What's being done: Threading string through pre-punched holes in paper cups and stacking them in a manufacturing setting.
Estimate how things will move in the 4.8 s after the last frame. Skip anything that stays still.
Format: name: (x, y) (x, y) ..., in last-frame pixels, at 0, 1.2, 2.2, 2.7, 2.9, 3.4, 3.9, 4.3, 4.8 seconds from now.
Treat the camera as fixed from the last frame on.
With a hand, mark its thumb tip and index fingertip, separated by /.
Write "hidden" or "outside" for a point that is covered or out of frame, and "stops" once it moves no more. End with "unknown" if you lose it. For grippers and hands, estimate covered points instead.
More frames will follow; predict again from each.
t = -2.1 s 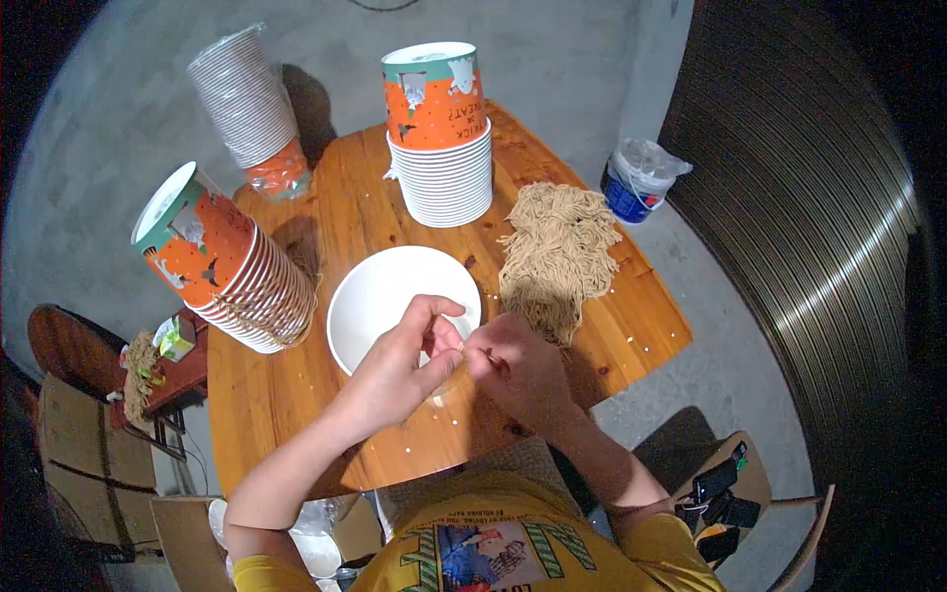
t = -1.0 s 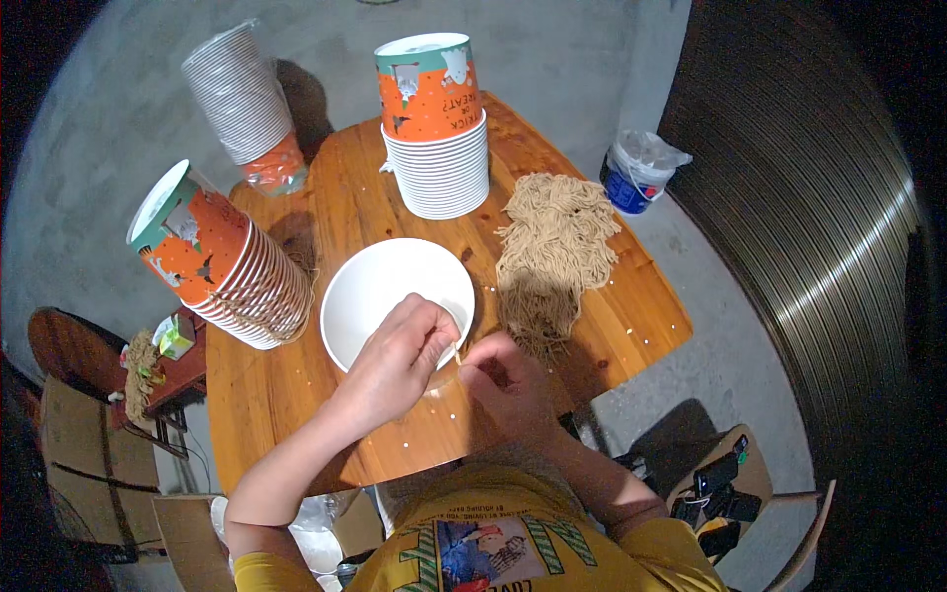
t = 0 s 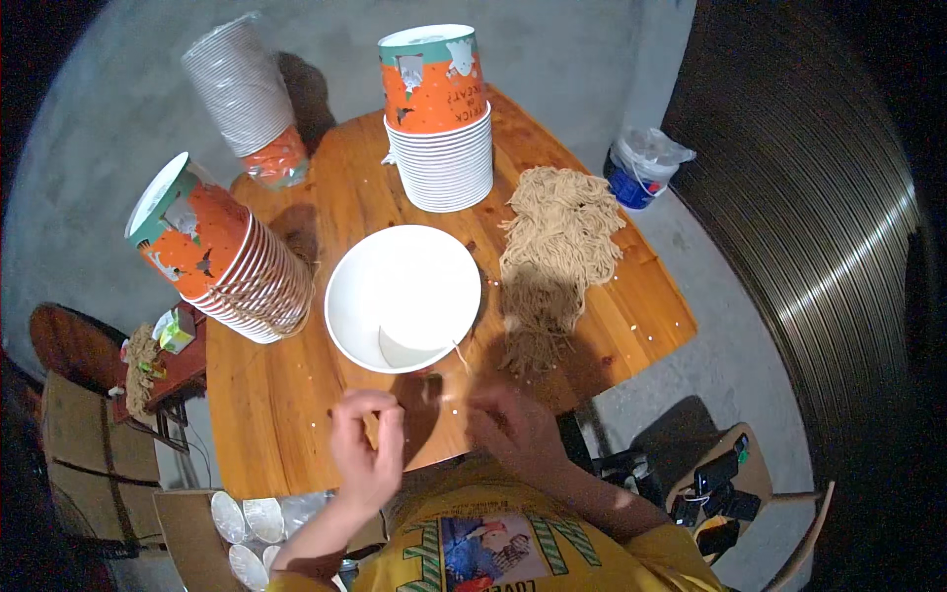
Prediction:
orange Halloween paper cup: (402, 299) (429, 280) (432, 267) (417, 292) (390, 318) (385, 321) (385, 321) (385, 321) (381, 309)
piece of tan twine: (463, 361) (442, 382) (421, 382) (479, 309) (450, 295) (462, 320) (464, 310) (471, 304) (443, 280)
left hand: (398, 404)/(391, 395) (437, 372)/(447, 375) (458, 386)/(460, 358) (371, 318)/(357, 328) (329, 315)/(321, 320) (467, 424)/(452, 404) (450, 440)/(443, 433) (389, 402)/(383, 376) (350, 349)/(358, 336)
right hand: (475, 416)/(477, 404) (452, 422)/(457, 417) (438, 494)/(434, 482) (525, 336)/(507, 366) (527, 294)/(507, 311) (493, 329)/(500, 361) (477, 421)/(473, 402) (478, 390)/(475, 385) (449, 350)/(439, 348)

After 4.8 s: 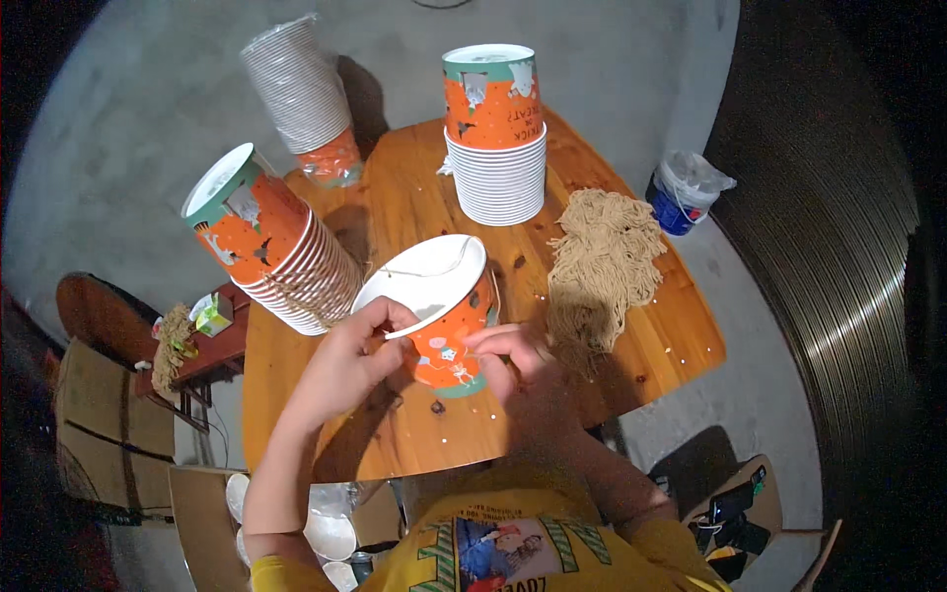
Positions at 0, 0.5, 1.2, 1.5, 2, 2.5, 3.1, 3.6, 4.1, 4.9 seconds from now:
piece of tan twine: (494, 289) (489, 279) (481, 299) (484, 294) (487, 302) (489, 301) (488, 307) (488, 312) (493, 318) (473, 279)
left hand: (400, 346)/(408, 334) (414, 345)/(412, 328) (424, 339)/(423, 329) (422, 341)/(425, 331) (423, 348)/(427, 339) (426, 351)/(431, 340) (431, 355)/(440, 330) (438, 363)/(453, 331) (443, 368)/(461, 333) (476, 363)/(477, 363)
right hand: (494, 354)/(485, 352) (490, 349)/(482, 344) (470, 364)/(469, 361) (468, 359)/(469, 353) (464, 377)/(457, 365) (473, 369)/(468, 359) (480, 352)/(488, 354) (481, 358)/(487, 364) (484, 361)/(490, 369) (487, 374)/(490, 375)

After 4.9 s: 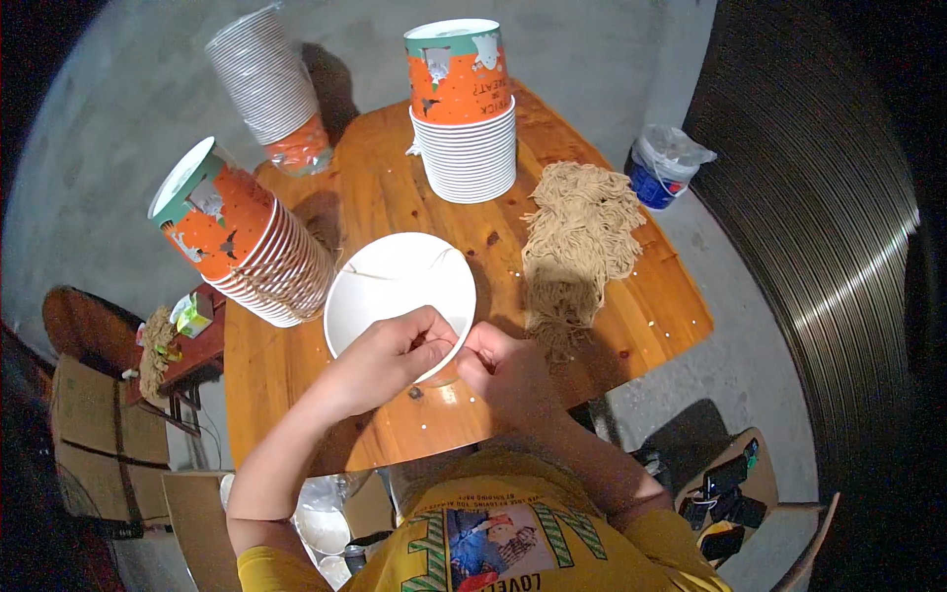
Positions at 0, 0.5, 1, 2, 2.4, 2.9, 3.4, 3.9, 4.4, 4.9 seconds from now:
piece of tan twine: (441, 259) (481, 285) (471, 279) (480, 284) (488, 323) (477, 328) (485, 331) (483, 332) (478, 344) (482, 340)
left hand: (448, 347)/(449, 347) (441, 324)/(439, 328) (463, 337)/(468, 304) (481, 331)/(484, 337) (479, 328)/(482, 332) (468, 336)/(474, 321) (469, 330)/(473, 308) (470, 340)/(472, 334) (465, 344)/(459, 339) (467, 342)/(463, 330)
right hand: (461, 357)/(464, 359) (488, 345)/(494, 350) (468, 329)/(475, 330) (506, 312)/(508, 298) (481, 360)/(484, 350) (485, 357)/(485, 339) (480, 342)/(488, 340) (480, 343)/(488, 340) (480, 353)/(492, 345) (480, 354)/(493, 342)

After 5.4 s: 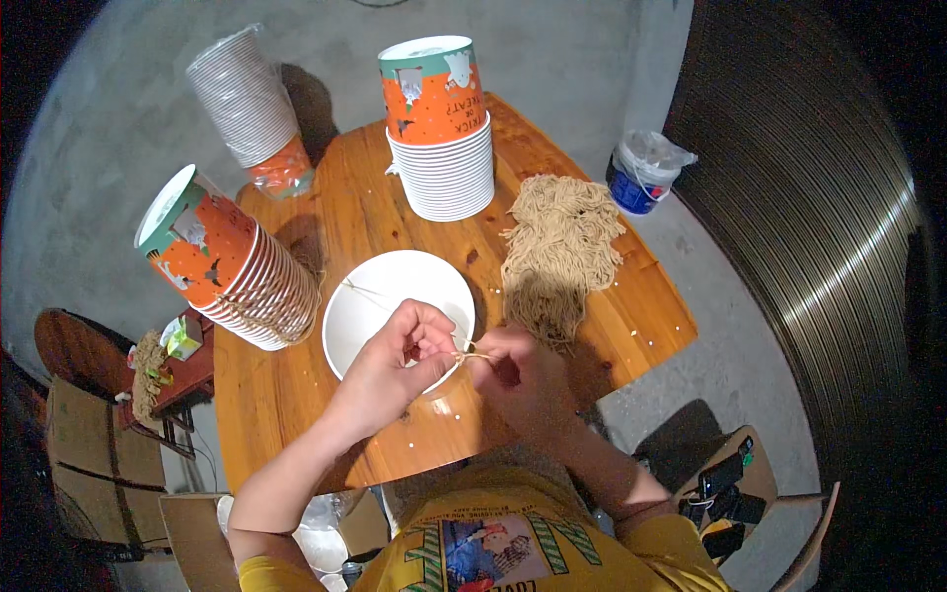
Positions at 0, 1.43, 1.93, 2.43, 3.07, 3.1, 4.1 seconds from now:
left hand: (454, 358)/(448, 334) (451, 357)/(437, 335) (450, 356)/(438, 335) (448, 361)/(448, 339) (443, 365)/(443, 358) (443, 366)/(443, 358) (443, 368)/(437, 364)

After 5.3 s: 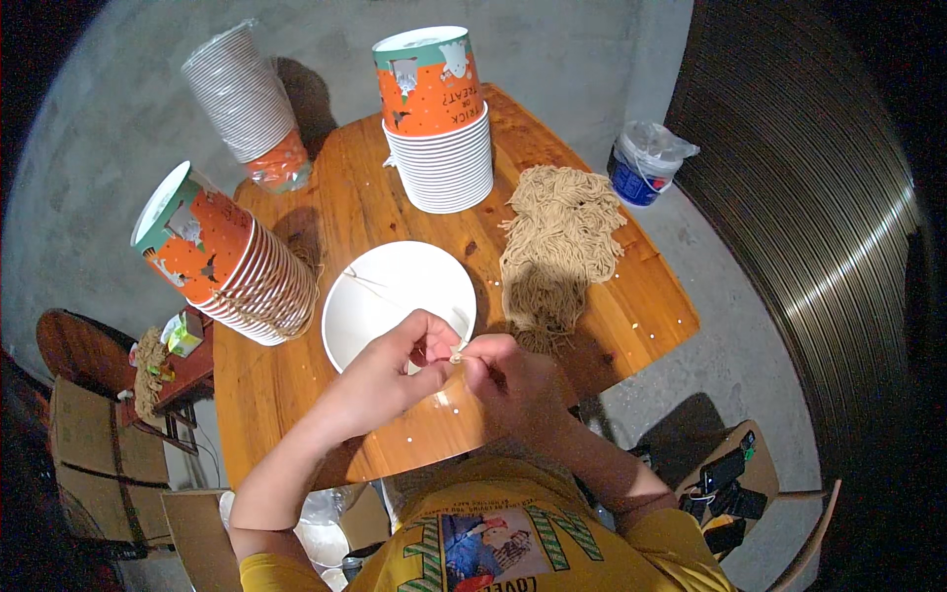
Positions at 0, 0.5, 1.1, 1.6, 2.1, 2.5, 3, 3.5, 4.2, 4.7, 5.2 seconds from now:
orange Halloween paper cup: (398, 311) (398, 311) (398, 311) (398, 311) (398, 311) (412, 308) (452, 299) (453, 293) (263, 281) (139, 201) (184, 208)
piece of tan twine: (456, 355) (462, 358) (465, 367) (466, 366) (456, 363) (452, 362) (464, 376) (467, 298) (307, 226) (187, 174) (208, 218)
left hand: (451, 364)/(448, 350) (446, 356)/(440, 352) (455, 361)/(449, 357) (443, 365)/(446, 357) (436, 416)/(437, 409) (459, 402)/(464, 395) (429, 378)/(434, 378) (417, 378)/(415, 361) (183, 413)/(156, 278) (126, 251)/(47, 213) (156, 209)/(103, 187)
right hand: (468, 363)/(475, 350) (473, 380)/(480, 376) (465, 381)/(479, 355) (464, 388)/(471, 381) (463, 417)/(472, 399) (470, 422)/(475, 419) (467, 459)/(469, 452) (492, 403)/(486, 376) (339, 176)/(355, 189) (182, 108)/(174, 108) (204, 165)/(202, 151)

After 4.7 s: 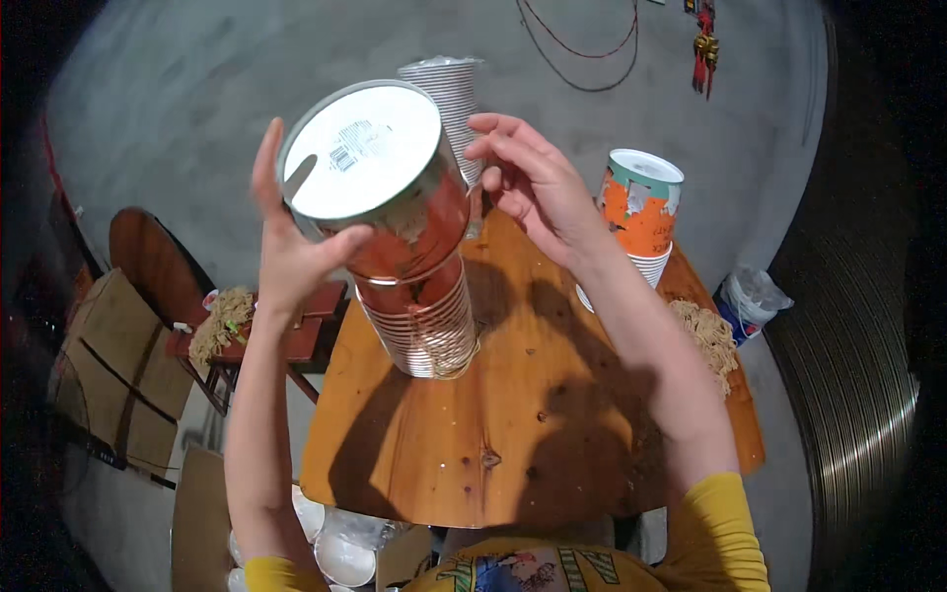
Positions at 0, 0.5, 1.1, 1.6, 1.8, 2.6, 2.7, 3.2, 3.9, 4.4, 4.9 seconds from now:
orange Halloween paper cup: (377, 185) (394, 213) (387, 240) (399, 236) stops
orange Halloween paper cup: (639, 204) (639, 204) (639, 204) (637, 203) (640, 200) (705, 150) (687, 198) (581, 373) (599, 378) stops
piece of tan twine: (471, 200) (433, 241) hidden hidden hidden hidden hidden hidden hidden hidden hidden
piece of tan twine: hidden hidden hidden hidden hidden hidden hidden hidden (656, 389) (655, 395) (661, 427)
left hand: (381, 234)/(275, 122) (388, 203)/(323, 142) (352, 240)/(305, 198) (499, 366)/(483, 332) (541, 373)/(538, 345) (627, 246)/(622, 213) (633, 251)/(634, 224) (565, 418)/(588, 393) (630, 435)/(650, 406) (638, 463)/(661, 427) (633, 474)/(637, 475)
right hand: (499, 138)/(475, 127) (454, 191)/(447, 174) (510, 218)/(505, 192) (648, 181)/(652, 171) (653, 175)/(656, 166) (769, 199)/(776, 187) (757, 268)/(765, 254) (687, 392)/(688, 386) (670, 400)/(672, 391) (665, 401)/(669, 396) (680, 433)/(684, 420)

